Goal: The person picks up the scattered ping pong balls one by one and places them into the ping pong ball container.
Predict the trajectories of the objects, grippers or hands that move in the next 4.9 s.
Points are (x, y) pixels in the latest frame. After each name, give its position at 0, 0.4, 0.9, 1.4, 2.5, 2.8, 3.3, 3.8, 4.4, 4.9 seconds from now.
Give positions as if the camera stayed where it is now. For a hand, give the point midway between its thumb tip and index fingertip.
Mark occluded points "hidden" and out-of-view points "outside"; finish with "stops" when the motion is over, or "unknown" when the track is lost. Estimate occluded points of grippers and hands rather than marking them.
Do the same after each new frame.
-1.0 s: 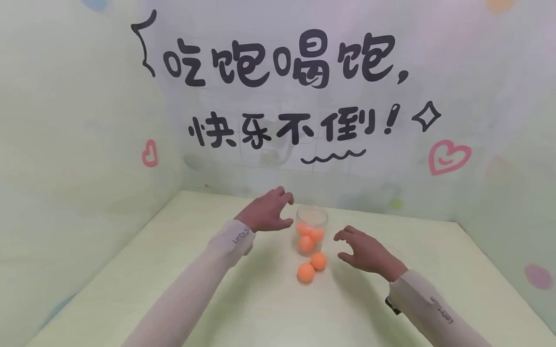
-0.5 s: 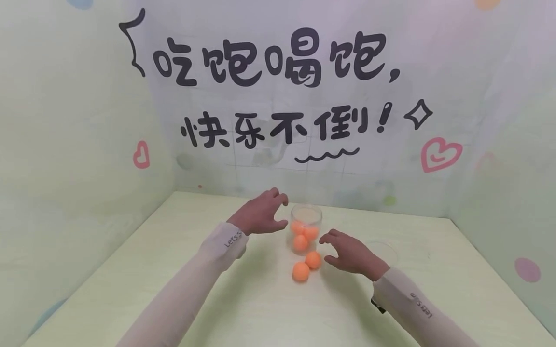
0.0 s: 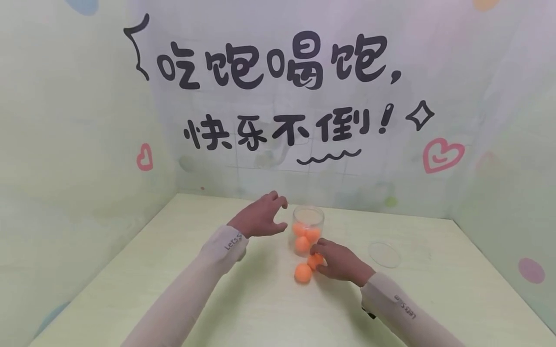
orange ping pong ball: (316, 260) (319, 265) (325, 262) (334, 240) (319, 198) (315, 198) (308, 218) stops
left hand: (277, 217) (276, 216) (275, 218) (274, 219) (273, 222) (271, 222) stops
right hand: (303, 257) (308, 268) (313, 263) (320, 244) (307, 201) (303, 200) (301, 200) (305, 200) (312, 209) (326, 220)

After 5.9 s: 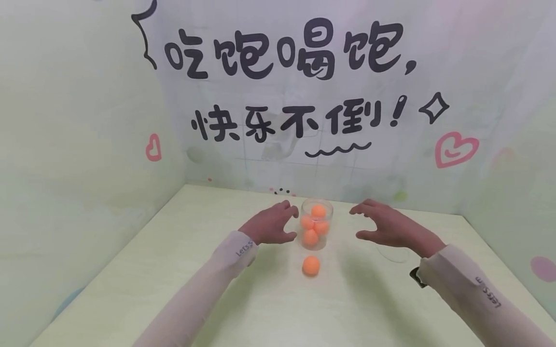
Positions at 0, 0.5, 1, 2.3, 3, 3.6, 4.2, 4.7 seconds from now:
orange ping pong ball: (311, 266) (311, 266) (311, 267) (312, 266) (313, 267) (309, 257) (311, 242) (310, 211)
left hand: (288, 227) (304, 254) (303, 266) (305, 265) (307, 268) (303, 258) (302, 242) (304, 213)
right hand: (347, 225) (348, 228) (347, 231) (349, 236) (350, 237) (350, 238) (353, 240) (352, 243)

